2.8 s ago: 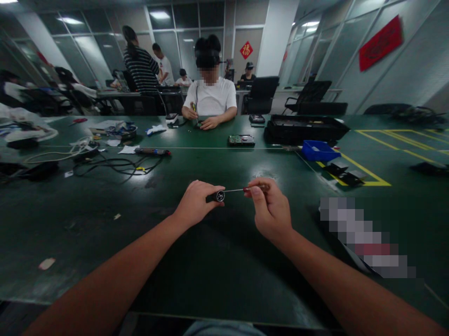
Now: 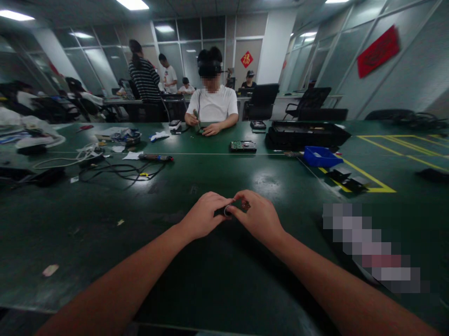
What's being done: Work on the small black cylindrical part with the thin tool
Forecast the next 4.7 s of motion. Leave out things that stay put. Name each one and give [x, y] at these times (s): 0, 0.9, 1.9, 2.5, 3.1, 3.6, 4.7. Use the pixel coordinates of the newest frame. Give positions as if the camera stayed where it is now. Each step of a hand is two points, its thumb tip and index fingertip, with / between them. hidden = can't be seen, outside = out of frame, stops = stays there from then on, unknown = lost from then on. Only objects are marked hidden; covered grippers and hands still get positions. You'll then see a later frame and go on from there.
black cylindrical part with silver rim: [222, 211] [215, 198] [218, 202] stops
left hand: [230, 216]/[239, 203] [220, 204]/[223, 190] [224, 207]/[226, 194] stops
right hand: [230, 207]/[234, 201] [248, 199]/[244, 192] [237, 202]/[250, 212] [241, 207]/[235, 200] [254, 188]/[249, 190] [245, 195]/[243, 193] [245, 197]/[241, 191]

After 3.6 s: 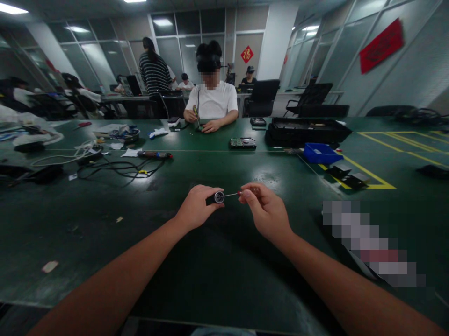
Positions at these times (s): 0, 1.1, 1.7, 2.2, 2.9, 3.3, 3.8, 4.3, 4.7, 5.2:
right hand: [244, 191]/[241, 189] [244, 193]/[239, 188] [252, 185]/[247, 186] [235, 200]/[245, 207] [255, 181]/[249, 187] [253, 184]/[249, 186] [237, 197]/[245, 202] [249, 186]/[244, 188] [256, 182]/[250, 186] [247, 191]/[244, 189]

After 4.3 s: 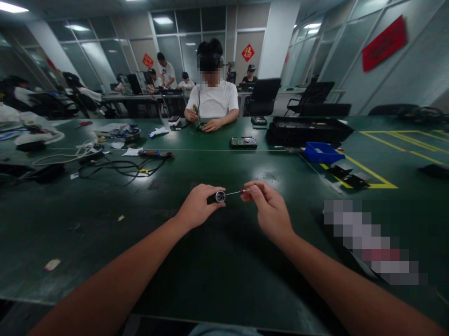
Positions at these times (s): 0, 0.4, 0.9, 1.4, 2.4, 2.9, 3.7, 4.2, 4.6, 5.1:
right hand: [251, 185]/[245, 187] [257, 181]/[251, 185] [249, 190]/[245, 188] [239, 196]/[250, 207] [257, 179]/[251, 186] [254, 186]/[249, 187] [247, 191]/[242, 188] [261, 177]/[253, 183] [253, 184]/[248, 185] [244, 192]/[245, 195]

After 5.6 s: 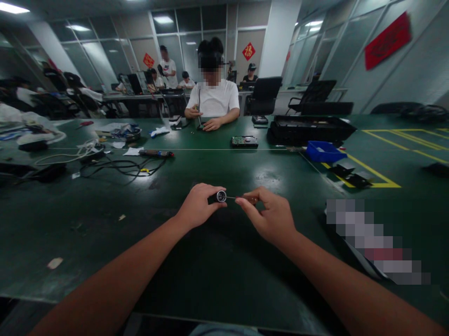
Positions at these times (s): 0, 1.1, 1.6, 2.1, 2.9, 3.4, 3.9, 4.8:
thin red-handled screwdriver: [243, 198] [250, 188] [247, 192] [247, 191] [244, 198] [242, 197] [252, 188] [246, 193]
right hand: [239, 199]/[244, 202] [262, 177]/[255, 182] [255, 186]/[249, 187] [255, 185]/[249, 187] [241, 197]/[244, 199] [246, 197]/[241, 189] [263, 177]/[256, 181] [251, 189]/[247, 188]

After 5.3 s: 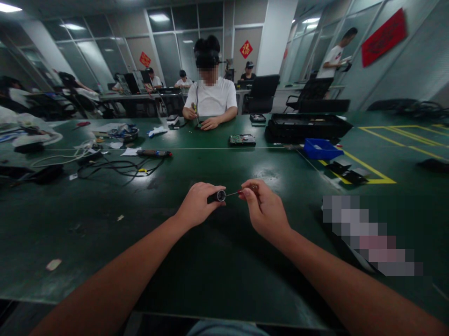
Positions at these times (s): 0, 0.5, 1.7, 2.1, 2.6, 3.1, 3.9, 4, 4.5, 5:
thin red-handled screwdriver: [241, 191] [244, 191] [246, 192] [255, 187] hidden hidden [249, 189] [254, 189] [241, 193] [241, 194]
small round black and silver insert: [221, 196] [221, 195] [226, 200] [232, 207] [231, 205] [227, 197] [219, 193] stops
right hand: [246, 189]/[242, 187] [249, 190]/[245, 186] [250, 188]/[245, 188] [248, 186]/[245, 188] [232, 206]/[231, 206] [231, 199]/[229, 198] [243, 188]/[236, 180] [244, 187]/[239, 186] [243, 194]/[239, 189] [240, 191]/[239, 190]

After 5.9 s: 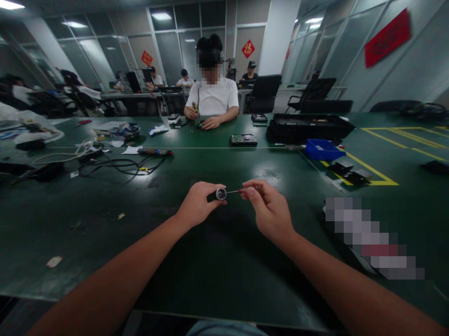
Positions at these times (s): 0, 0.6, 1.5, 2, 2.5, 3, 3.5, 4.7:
right hand: [248, 188]/[243, 185] [254, 184]/[249, 185] [250, 185]/[246, 184] [256, 180]/[251, 182] [252, 184]/[248, 183] [248, 186]/[244, 186] [244, 193]/[240, 189] [251, 182]/[246, 183]

